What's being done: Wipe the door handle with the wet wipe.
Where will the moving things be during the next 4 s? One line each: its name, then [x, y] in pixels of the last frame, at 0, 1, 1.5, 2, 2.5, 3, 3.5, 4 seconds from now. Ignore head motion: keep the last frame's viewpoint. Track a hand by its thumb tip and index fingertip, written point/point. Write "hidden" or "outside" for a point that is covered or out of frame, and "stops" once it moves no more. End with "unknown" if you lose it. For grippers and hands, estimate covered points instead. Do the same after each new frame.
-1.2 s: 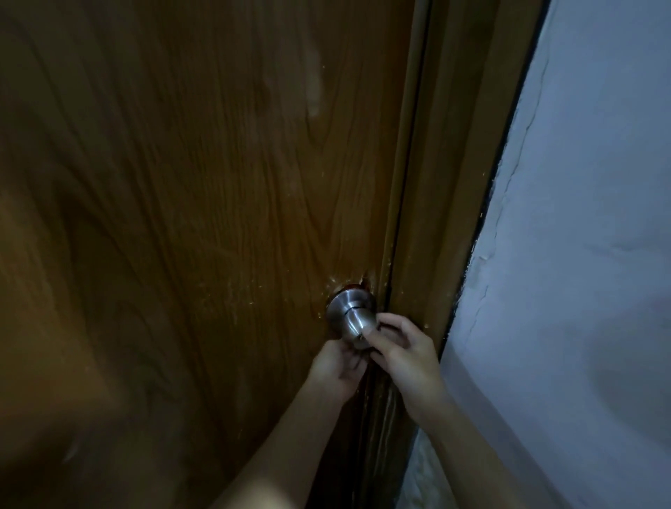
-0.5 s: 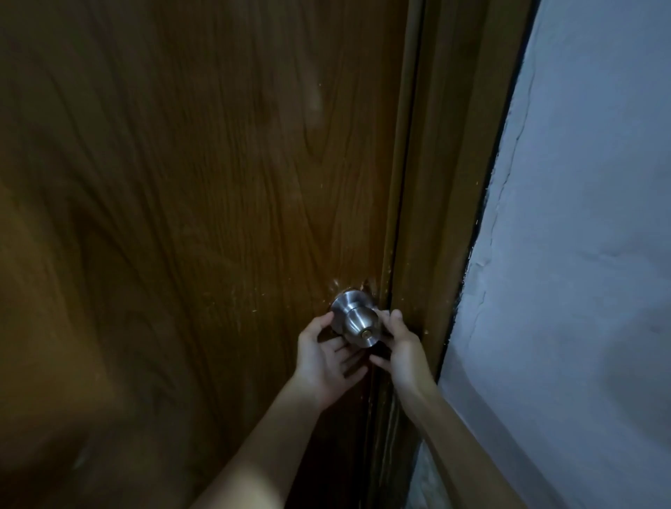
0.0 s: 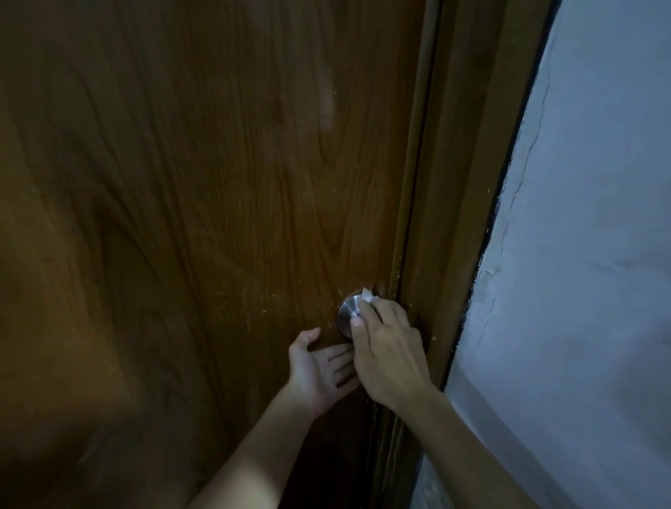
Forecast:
white wet wipe: [367, 295] [326, 354] [385, 347] [374, 364] [361, 365] [344, 433] [369, 388] [364, 331]
left hand: [322, 327]/[357, 345] [326, 359]/[339, 356] [382, 351]/[386, 338] [370, 371]/[374, 350] [332, 333]/[343, 332] [373, 376]/[377, 390] [382, 384]/[371, 405] [338, 353]/[345, 344]
right hand: [358, 315]/[354, 295] [332, 394]/[318, 373] [394, 376]/[381, 358] [388, 368]/[382, 353] [390, 388]/[385, 364] [406, 364]/[393, 366] [410, 352]/[401, 362] [353, 352]/[342, 335]

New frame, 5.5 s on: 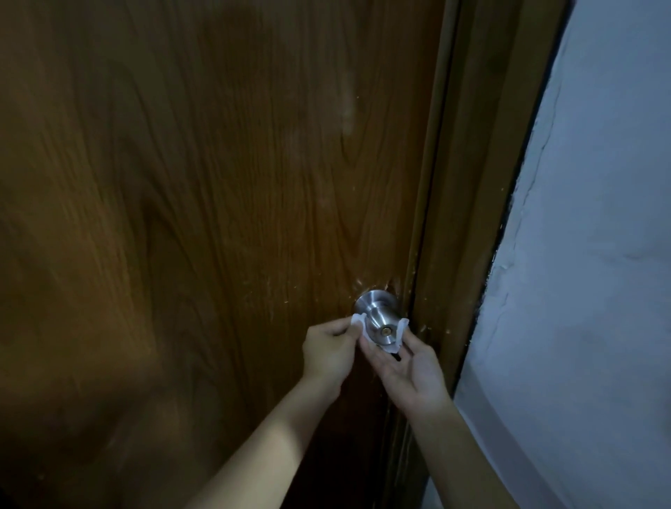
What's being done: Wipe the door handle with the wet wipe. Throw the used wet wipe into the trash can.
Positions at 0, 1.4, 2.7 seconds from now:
white wet wipe: [384, 343] outside hidden
left hand: [357, 320]/[366, 316] outside/[358, 490] unknown
right hand: [395, 322]/[375, 319] outside unknown

